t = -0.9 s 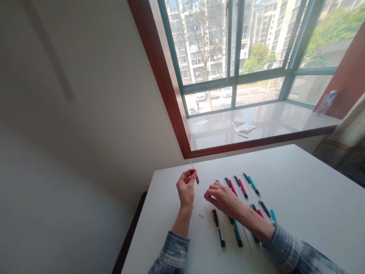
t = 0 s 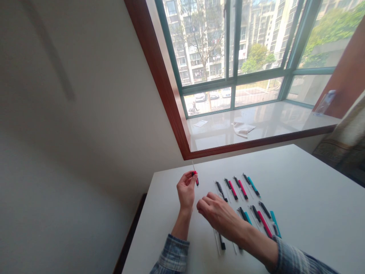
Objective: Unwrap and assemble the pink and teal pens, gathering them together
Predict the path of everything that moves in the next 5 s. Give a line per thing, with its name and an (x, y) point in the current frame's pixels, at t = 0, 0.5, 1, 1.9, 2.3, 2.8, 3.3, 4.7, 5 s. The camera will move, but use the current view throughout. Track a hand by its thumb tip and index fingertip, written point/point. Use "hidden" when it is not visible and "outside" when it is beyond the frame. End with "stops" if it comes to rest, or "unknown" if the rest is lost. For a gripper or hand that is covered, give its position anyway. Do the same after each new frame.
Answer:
pink pen barrel: (197, 179) (208, 177) (212, 179) (213, 179) (215, 181) (217, 181) (222, 185) (205, 181) (204, 181)
thin pen refill: (194, 167) (216, 172) (221, 175) (222, 177) (222, 179) (224, 178) hidden (217, 172) (217, 173)
small metal spring: (221, 186) (233, 167) (230, 172) (227, 174) (226, 178) hidden hidden hidden hidden
black pen grip section: (200, 177) (205, 178) (208, 180) (209, 181) (211, 182) (213, 183) (218, 186) (235, 169) (240, 165)
left hand: (197, 174)/(195, 173) (210, 179)/(210, 176) (213, 181)/(215, 179) (215, 182)/(217, 180) (217, 183)/(219, 180) (218, 183)/(218, 177) (223, 188)/(215, 168) (210, 179)/(211, 176) (210, 179)/(212, 177)
right hand: (202, 208)/(202, 214) (235, 169)/(234, 167) (233, 173)/(231, 172) (231, 175)/(228, 174) (229, 178)/(226, 177) (226, 181)/(226, 170) (221, 188)/(221, 183) (238, 167)/(235, 170) (237, 167)/(235, 165)

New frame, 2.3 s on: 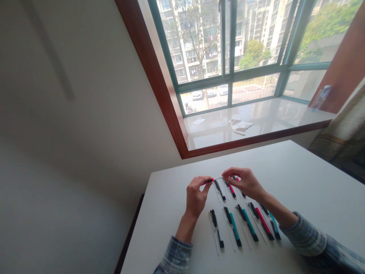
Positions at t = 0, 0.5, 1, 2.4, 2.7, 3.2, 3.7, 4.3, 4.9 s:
pink pen barrel: (212, 180) (213, 181) (219, 184) (201, 181) (200, 181) (200, 180) (202, 181) stops
thin pen refill: (218, 178) (220, 177) hidden (213, 171) (214, 172) (213, 173) (215, 174) stops
black pen grip section: (208, 182) (209, 182) (214, 186) (231, 168) (236, 164) (229, 166) (228, 167) (227, 169) (225, 171)
left hand: (213, 183)/(215, 180) (215, 183)/(214, 176) (220, 188)/(211, 167) (206, 179)/(207, 176) (206, 179)/(208, 177) (206, 179)/(207, 176) (208, 179)/(209, 177) stops
right hand: (225, 178)/(222, 177) (223, 181)/(223, 169) (217, 188)/(217, 182) (234, 166)/(231, 169) (233, 166)/(231, 164) (231, 169)/(230, 163) (231, 170)/(229, 165) (230, 171)/(228, 166) (228, 173)/(226, 169)

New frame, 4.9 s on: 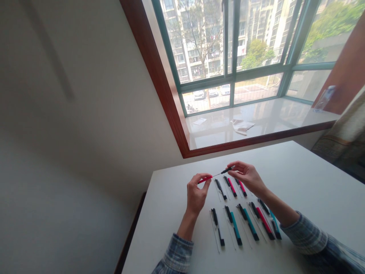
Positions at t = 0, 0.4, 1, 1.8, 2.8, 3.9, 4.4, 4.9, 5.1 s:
pink pen barrel: (205, 179) (209, 182) (212, 181) (211, 181) (212, 183) (213, 184) (209, 187) (214, 170) (211, 176)
black pen grip section: (226, 170) (222, 175) (220, 179) (221, 180) (220, 181) (221, 182) (221, 185) (225, 172) (220, 180)
left hand: (210, 179)/(212, 176) (216, 182)/(218, 180) (216, 183)/(218, 181) (216, 182)/(217, 181) (218, 183)/(219, 183) (217, 184)/(219, 186) (191, 175)/(199, 165) (197, 173)/(198, 170) (211, 177)/(209, 177)
right hand: (229, 172)/(227, 168) (225, 178)/(224, 173) (223, 179)/(224, 181) (224, 179)/(228, 184) (224, 180)/(227, 184) (224, 182)/(226, 185) (222, 184)/(224, 186) (227, 172)/(228, 178) (222, 180)/(226, 188)

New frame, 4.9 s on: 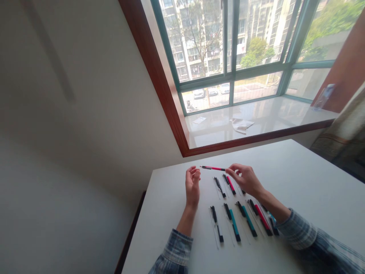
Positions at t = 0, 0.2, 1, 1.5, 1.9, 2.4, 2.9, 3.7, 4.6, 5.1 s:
pink pen barrel: (213, 168) (210, 173) (196, 175) (189, 182) stops
black pen grip section: (224, 170) (219, 177) (197, 191) hidden hidden hidden (187, 194) stops
black pen grip section: (217, 182) (217, 182) (217, 182) (217, 182) (217, 182) (217, 182) (217, 182) (218, 183) (209, 182) (203, 181)
left hand: (196, 171)/(198, 168) (210, 175)/(208, 175) (197, 180)/(196, 180) (189, 185)/(191, 185) (189, 184)/(190, 184) (190, 183)/(192, 181) (209, 185)/(212, 184) (208, 184)/(211, 183) (212, 180)/(208, 176) (209, 179)/(208, 178)
right hand: (226, 170)/(227, 176) (221, 178)/(225, 185) (222, 182)/(227, 188) (223, 181)/(228, 187) (223, 182)/(227, 189) (225, 187)/(217, 171) (225, 183)/(217, 165) (222, 187)/(211, 168) (211, 188)/(205, 172) (217, 177)/(212, 178)

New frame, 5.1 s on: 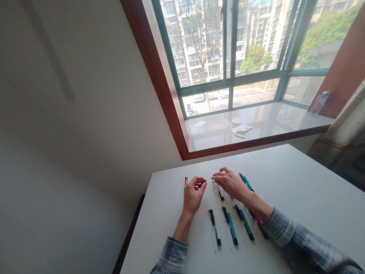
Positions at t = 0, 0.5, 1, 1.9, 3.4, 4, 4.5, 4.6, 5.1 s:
white pen barrel with black end: (221, 196) (221, 196) (221, 196) (221, 196) (221, 196) (221, 196) (221, 196) (221, 195) (213, 193)
left hand: (207, 182)/(206, 181) (207, 182)/(207, 182) (208, 184)/(207, 183) (211, 185)/(210, 184) (214, 187)/(213, 186) (204, 180)/(206, 179) (208, 182)/(209, 181) (209, 182)/(210, 181) (211, 183)/(212, 181)
right hand: (215, 181)/(210, 181) (216, 182)/(212, 185) (214, 178)/(212, 179) (213, 180)/(212, 181) (213, 180)/(219, 190) (218, 187)/(214, 177) (225, 202)/(213, 179) (225, 202)/(213, 180) (218, 200)/(207, 176)

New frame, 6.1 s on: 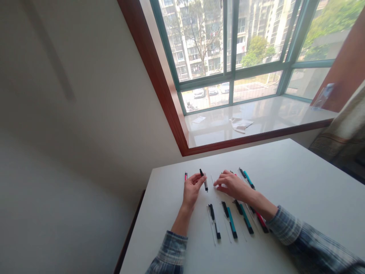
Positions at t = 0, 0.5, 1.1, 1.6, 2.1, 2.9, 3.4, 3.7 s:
black pen grip section: (201, 173) (204, 174) (207, 176) (213, 179) (209, 177) (205, 174) (203, 172) (199, 171)
white pen barrel with black end: (205, 184) (206, 186) (207, 189) (211, 192) (209, 190) (206, 186) (204, 185) (202, 183)
left hand: (207, 177)/(206, 174) (208, 178)/(208, 175) (211, 180)/(211, 178) (217, 184)/(218, 180) (213, 180)/(213, 177) (210, 177)/(210, 175) (207, 176)/(207, 174) (203, 174)/(203, 172)
right hand: (217, 188)/(214, 188) (219, 186)/(219, 189) (219, 174)/(216, 175) (216, 175)/(213, 176) (216, 176)/(213, 177) (214, 192)/(213, 196) (219, 189)/(219, 192) (220, 186)/(220, 189)

